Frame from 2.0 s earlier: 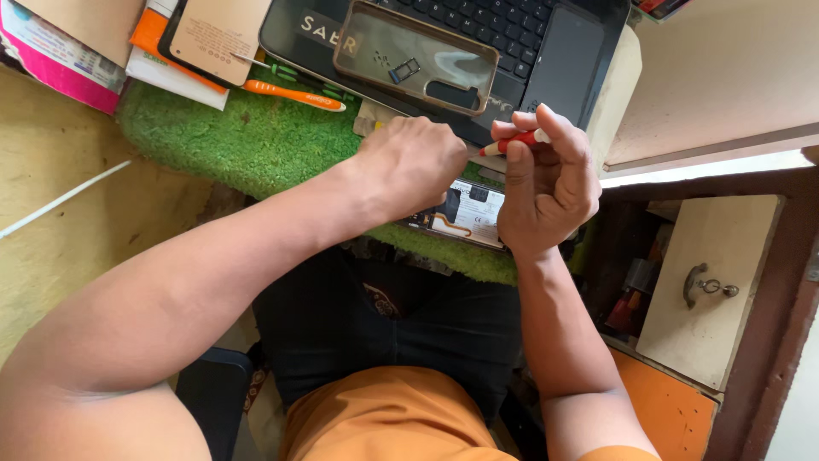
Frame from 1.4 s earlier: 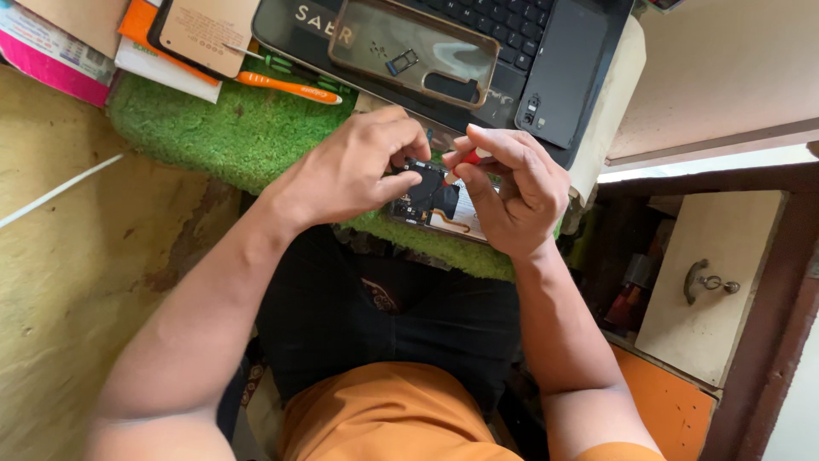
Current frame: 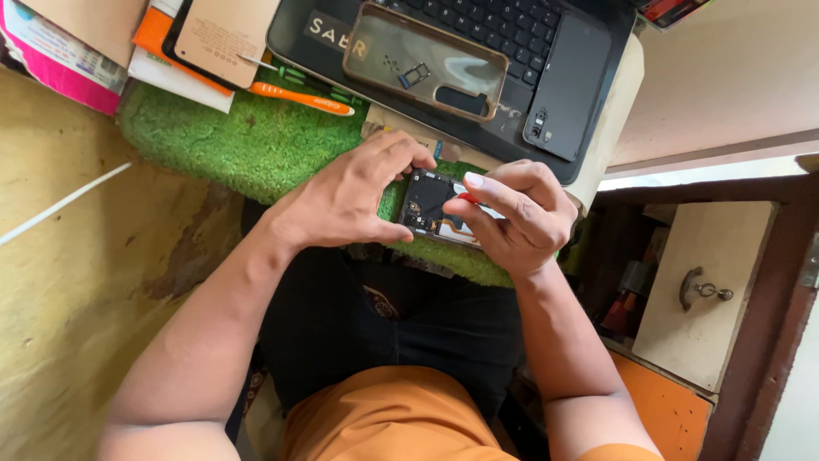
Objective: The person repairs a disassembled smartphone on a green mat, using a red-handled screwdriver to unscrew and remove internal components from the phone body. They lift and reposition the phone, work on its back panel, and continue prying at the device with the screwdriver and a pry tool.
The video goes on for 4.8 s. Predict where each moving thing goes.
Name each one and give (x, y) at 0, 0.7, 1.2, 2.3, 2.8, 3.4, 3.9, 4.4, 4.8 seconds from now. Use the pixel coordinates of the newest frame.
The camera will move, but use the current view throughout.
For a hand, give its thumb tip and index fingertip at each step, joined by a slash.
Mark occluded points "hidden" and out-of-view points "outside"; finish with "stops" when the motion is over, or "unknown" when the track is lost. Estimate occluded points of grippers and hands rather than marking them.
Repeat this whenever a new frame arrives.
red-handled screwdriver: (466, 197) (449, 201) hidden (460, 204) (465, 208) (467, 188) (480, 182) (524, 183) (534, 188)
left hand: (409, 237)/(426, 165) (402, 244)/(419, 176) (402, 243)/(419, 177) (409, 245)/(423, 171) (427, 251)/(423, 182) (432, 218)/(433, 189) (440, 176)/(436, 168) (438, 188)/(429, 191) (415, 102)/(406, 109)
right hand: (443, 194)/(468, 165) (447, 220)/(453, 191) (438, 219)/(451, 196) (444, 202)/(464, 169) (447, 213)/(464, 184) (450, 189)/(472, 154) (471, 179)/(494, 146) (512, 181)/(543, 150) (522, 188)/(555, 154)

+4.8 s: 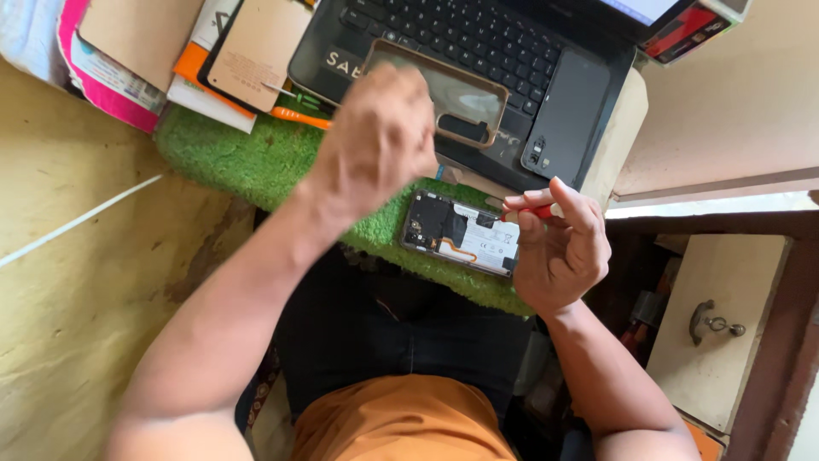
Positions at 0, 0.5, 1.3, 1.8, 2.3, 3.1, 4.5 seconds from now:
red-handled screwdriver: (536, 213) (511, 219) (485, 241) (483, 244) (477, 248) (465, 241) (473, 245)
left hand: (426, 127)/(417, 133) (408, 101)/(402, 102) (437, 264)/(447, 188) (409, 218)/(408, 198) (326, 161)/(332, 161) (435, 254)/(449, 218) (439, 254)/(454, 199)
right hand: (525, 212)/(556, 180) (502, 221)/(530, 188) (475, 243)/(498, 219) (465, 239)/(491, 222) (466, 241)/(472, 223) (454, 244)/(463, 220) (478, 251)/(474, 228)

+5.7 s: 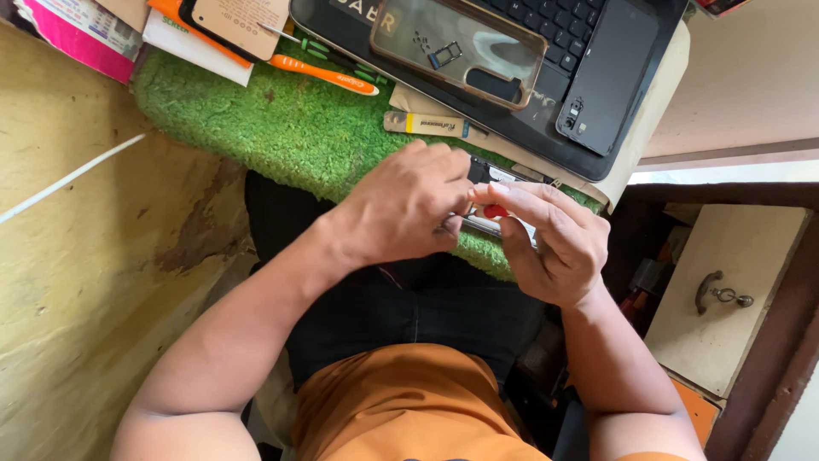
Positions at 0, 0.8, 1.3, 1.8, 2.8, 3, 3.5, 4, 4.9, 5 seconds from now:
red-handled screwdriver: (494, 211) (496, 215) (510, 209) (539, 227) (557, 212) (549, 212) (511, 189) (500, 188) (466, 201) (462, 203)
left hand: (455, 225)/(453, 209) (469, 211)/(461, 214) (447, 216)/(453, 209) (467, 216)/(459, 215) (438, 49)/(445, 60) (425, 15)/(429, 31) (440, 146)/(429, 138) (431, 212)/(448, 161) stops
right hand: (507, 214)/(501, 192) (501, 220)/(503, 197) (511, 206)/(529, 181) (530, 222)/(566, 204) (547, 210)/(589, 187) (538, 214)/(576, 189) (495, 192)/(531, 158) (483, 189)/(517, 157) (450, 228)/(462, 193) (443, 206)/(462, 181)

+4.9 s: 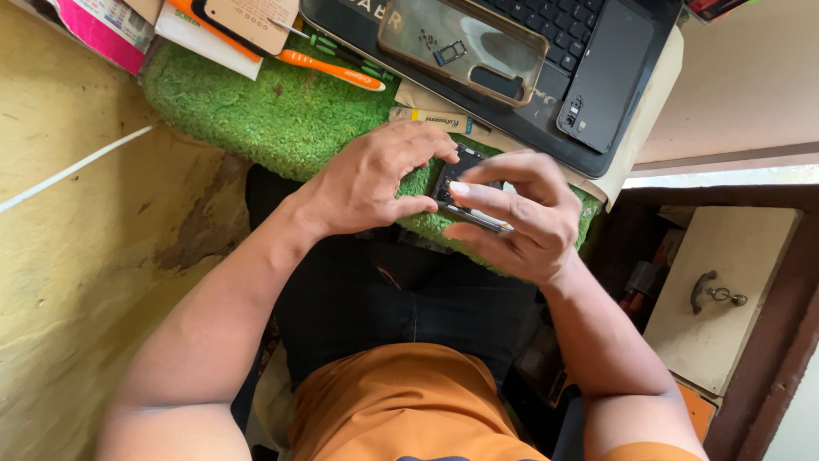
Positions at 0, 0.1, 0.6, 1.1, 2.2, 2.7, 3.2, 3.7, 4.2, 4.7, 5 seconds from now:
red-handled screwdriver: (468, 198) (464, 200) (469, 189) (470, 202) (463, 200) (466, 202) (471, 199) (475, 194) (500, 179) (557, 161) (564, 157)
left hand: (433, 209)/(449, 158) (433, 209)/(448, 158) (435, 208)/(449, 161) (435, 205)/(444, 165) (430, 205)/(440, 169) (429, 207)/(440, 169) (432, 205)/(443, 163) (434, 201)/(428, 195) (434, 192)/(430, 199) (435, 194)/(426, 194) (434, 161)/(431, 158)
right hand: (451, 225)/(464, 189) (445, 203)/(465, 177) (468, 189)/(473, 170) (484, 199)/(476, 178) (452, 198)/(461, 173) (466, 195)/(468, 177) (479, 203)/(473, 170) (455, 196)/(473, 167) (481, 177)/(505, 149) (537, 160)/(574, 132) (545, 156)/(583, 127)

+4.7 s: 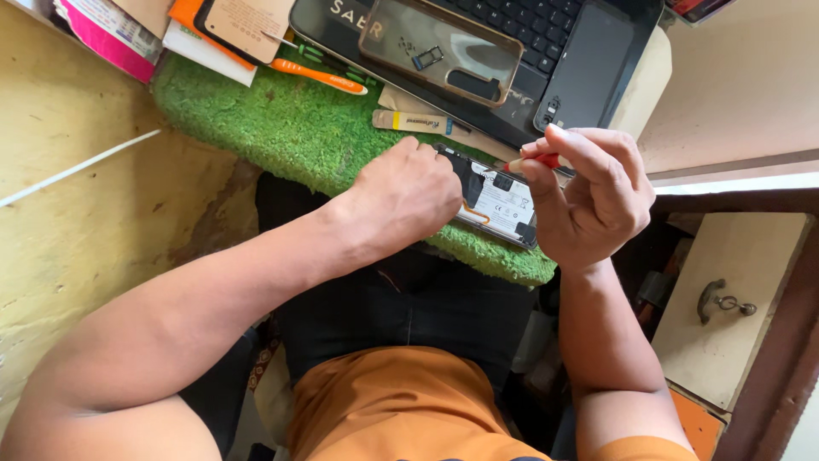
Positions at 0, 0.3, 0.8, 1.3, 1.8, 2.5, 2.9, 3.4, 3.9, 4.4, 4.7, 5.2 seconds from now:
red-handled screwdriver: (540, 161) (547, 158) (552, 157) (485, 167) (468, 158) (460, 161) (453, 168) (439, 177) (442, 173) (444, 169) (457, 167) (479, 163)
left hand: (433, 199)/(425, 199) (430, 166)/(427, 163) (387, 30)/(382, 36) (416, 159)/(402, 148) (432, 214)/(426, 167) (435, 214)/(429, 166) (433, 213)/(428, 166) (426, 213)/(421, 163) (417, 211)/(415, 174) (413, 195)/(413, 178) (415, 191)/(414, 176) (420, 178)/(417, 167)
right hand: (522, 161)/(554, 132) (530, 157)/(563, 127) (533, 157)/(565, 127) (467, 167)/(487, 131) (446, 164)/(460, 128) (456, 161)/(453, 126) (450, 166)/(447, 137) (454, 186)/(434, 157) (420, 186)/(421, 154) (434, 168)/(432, 130) (426, 174)/(430, 138) (436, 168)/(442, 142)

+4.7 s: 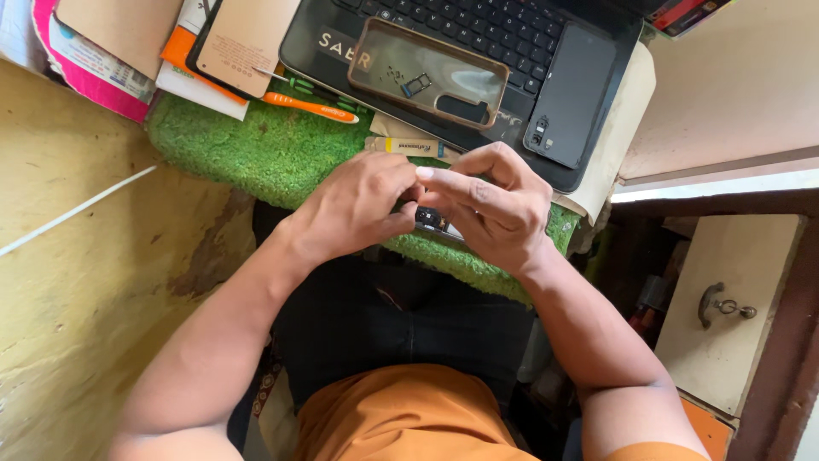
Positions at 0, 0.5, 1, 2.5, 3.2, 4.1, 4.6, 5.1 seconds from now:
red-handled screwdriver: (451, 186) (472, 182) (494, 177) (472, 159) (446, 177) (464, 168) (455, 172) (452, 172)
left hand: (411, 209)/(409, 195) (416, 195)/(412, 185) (414, 201)/(416, 189) (430, 225)/(417, 172) (422, 227)/(420, 173) (421, 233)/(409, 193) (421, 190)/(414, 183) (425, 193)/(425, 179)
right hand: (421, 194)/(423, 159) (431, 187)/(435, 163) (483, 178)/(504, 149) (457, 166)/(474, 130) (450, 176)/(438, 150) (444, 175)/(457, 136) (442, 176)/(442, 141) (446, 183)/(446, 144)

